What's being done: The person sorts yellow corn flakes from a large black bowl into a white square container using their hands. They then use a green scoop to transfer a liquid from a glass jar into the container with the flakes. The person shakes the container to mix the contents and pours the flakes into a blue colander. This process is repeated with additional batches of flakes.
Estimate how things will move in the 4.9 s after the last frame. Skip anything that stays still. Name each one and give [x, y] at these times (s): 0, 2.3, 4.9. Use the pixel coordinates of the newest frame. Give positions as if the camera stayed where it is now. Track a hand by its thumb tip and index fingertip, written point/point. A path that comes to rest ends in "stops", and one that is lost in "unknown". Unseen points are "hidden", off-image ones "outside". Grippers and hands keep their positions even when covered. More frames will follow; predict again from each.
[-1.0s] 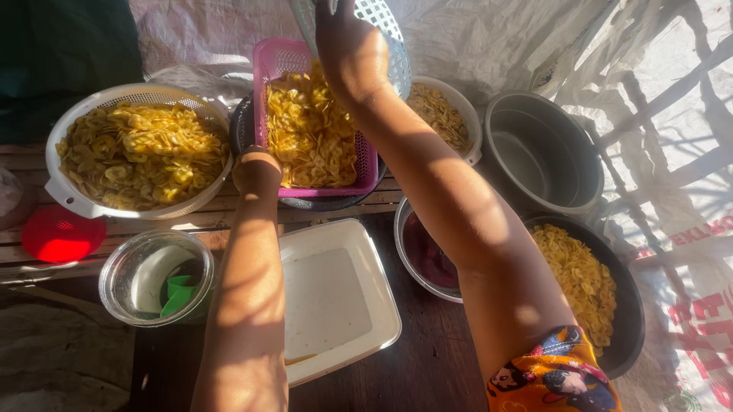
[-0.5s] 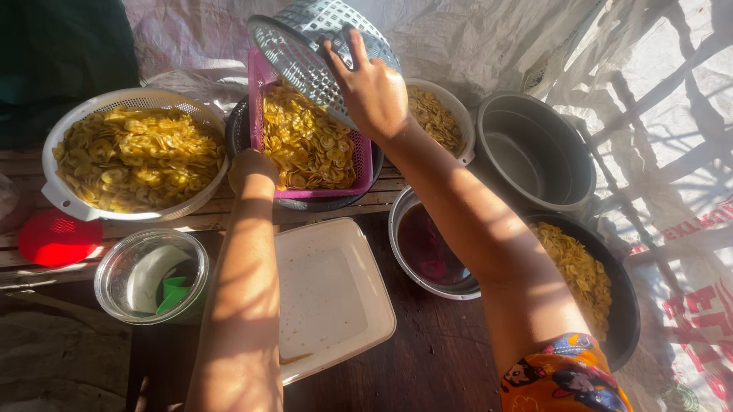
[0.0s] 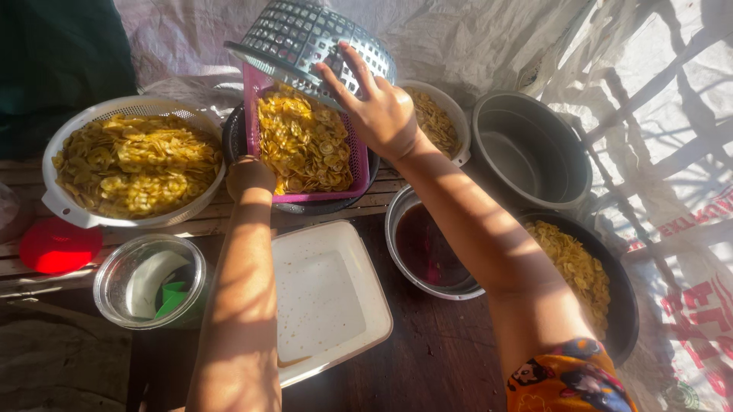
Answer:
blue plastic colander: [312, 51] outside outside
steel bowl: [435, 244] [226, 149] [314, 148]
left hand: [261, 163]/[253, 164] outside outside
right hand: [361, 90]/[320, 60] [318, 131]/[315, 106] [407, 180]/[409, 154]

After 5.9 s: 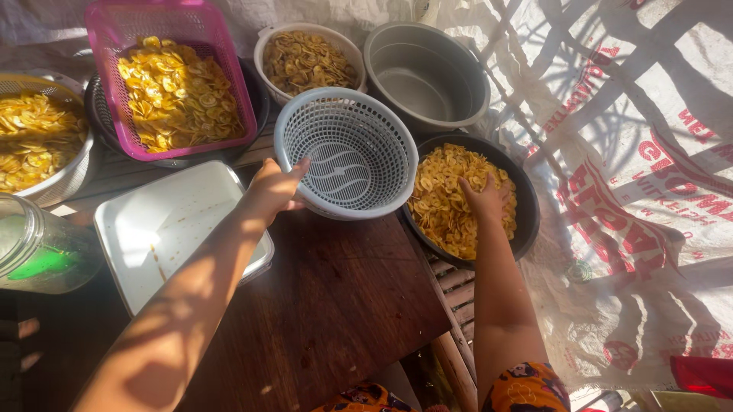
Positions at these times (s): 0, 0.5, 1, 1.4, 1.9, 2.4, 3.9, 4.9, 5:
blue plastic colander: [346, 153] [363, 156] stops
white square container: [172, 235] [203, 223] [231, 211] [233, 207] [236, 209] [230, 211] [231, 205] stops
handful of yellow flakes: hidden hidden hidden [492, 195] [521, 183] [391, 103] [235, 217] stops
left hand: [308, 161]/[291, 164] [184, 237]/[134, 210] [172, 231]/[155, 198] [172, 215]/[156, 196] [173, 208]/[162, 192] stops
right hand: [456, 184]/[486, 174] [459, 205]/[489, 187] [466, 205]/[483, 187] [481, 197]/[499, 184] [508, 180]/[519, 171] [377, 103]/[385, 77] [437, 187]/[459, 170] [454, 203]/[465, 187] [460, 202]/[470, 188]

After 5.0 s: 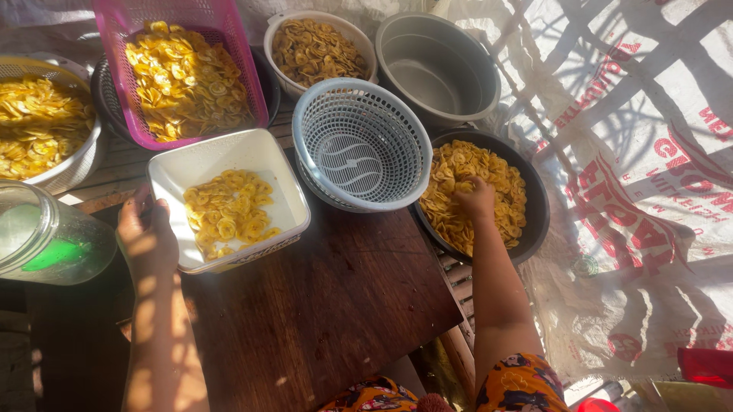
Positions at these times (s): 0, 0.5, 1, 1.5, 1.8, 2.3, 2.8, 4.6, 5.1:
handful of yellow flakes: [467, 187] [508, 186] [382, 99] [224, 214] hidden hidden hidden hidden hidden
right hand: [456, 192]/[466, 178] [500, 174]/[503, 172] [380, 89]/[369, 71] [229, 198]/[225, 164] [448, 133]/[456, 122] [449, 213]/[466, 189] [464, 204]/[478, 189] [459, 103]/[457, 94] [451, 125]/[457, 120]

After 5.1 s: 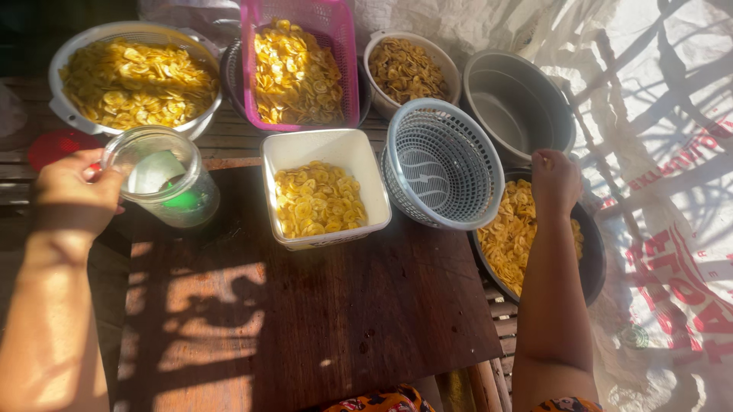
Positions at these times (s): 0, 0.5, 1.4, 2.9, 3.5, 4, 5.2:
clear jar: [161, 176] [198, 186] [217, 181] [221, 182] [221, 182] [229, 179] [228, 181]
green plastic scoop: [180, 197] [189, 197] hidden [313, 138] [215, 188] [230, 180] [263, 156]
left hand: [122, 169]/[116, 158] [164, 180]/[149, 161] [187, 176]/[176, 153] [188, 163]/[184, 143] [189, 165]/[184, 143] [196, 162]/[192, 145] [195, 161]/[191, 145]
right hand: [530, 157]/[536, 153] [204, 179]/[196, 174] [214, 192]/[218, 191] [353, 147]/[342, 136] [225, 180]/[229, 178] [254, 167]/[246, 167] [322, 155]/[312, 145]

